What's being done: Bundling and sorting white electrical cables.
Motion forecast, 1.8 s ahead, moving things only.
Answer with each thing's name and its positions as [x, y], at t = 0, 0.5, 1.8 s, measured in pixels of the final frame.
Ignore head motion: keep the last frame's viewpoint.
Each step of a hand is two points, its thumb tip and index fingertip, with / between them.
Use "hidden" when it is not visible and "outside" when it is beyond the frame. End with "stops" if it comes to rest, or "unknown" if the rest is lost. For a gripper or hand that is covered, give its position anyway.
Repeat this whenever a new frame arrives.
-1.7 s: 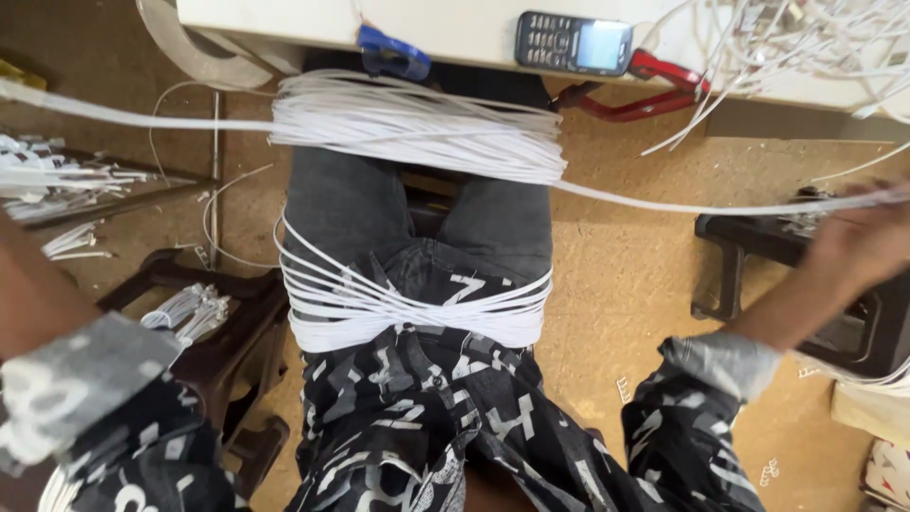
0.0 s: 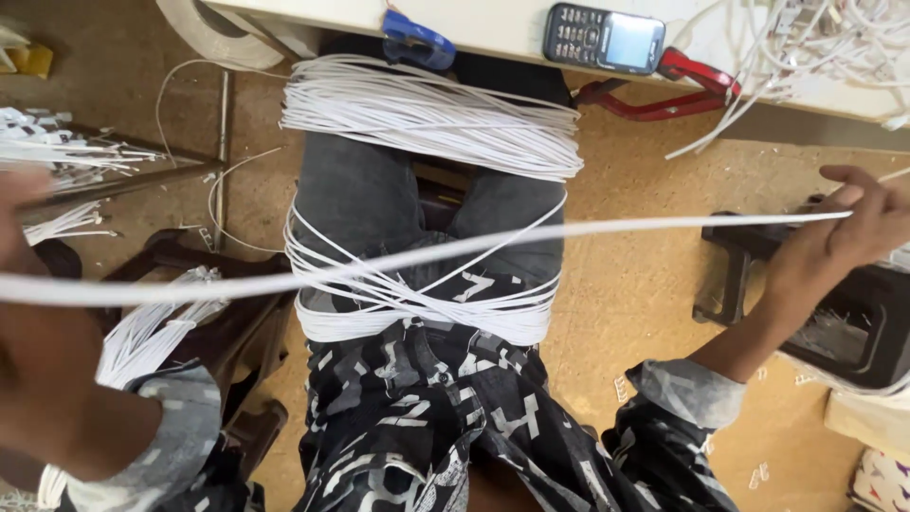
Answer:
white USB cable: [441, 250] [429, 198] [459, 256]
right hand: [845, 192]/[822, 192] [770, 250]/[779, 238] [605, 165]/[587, 165]

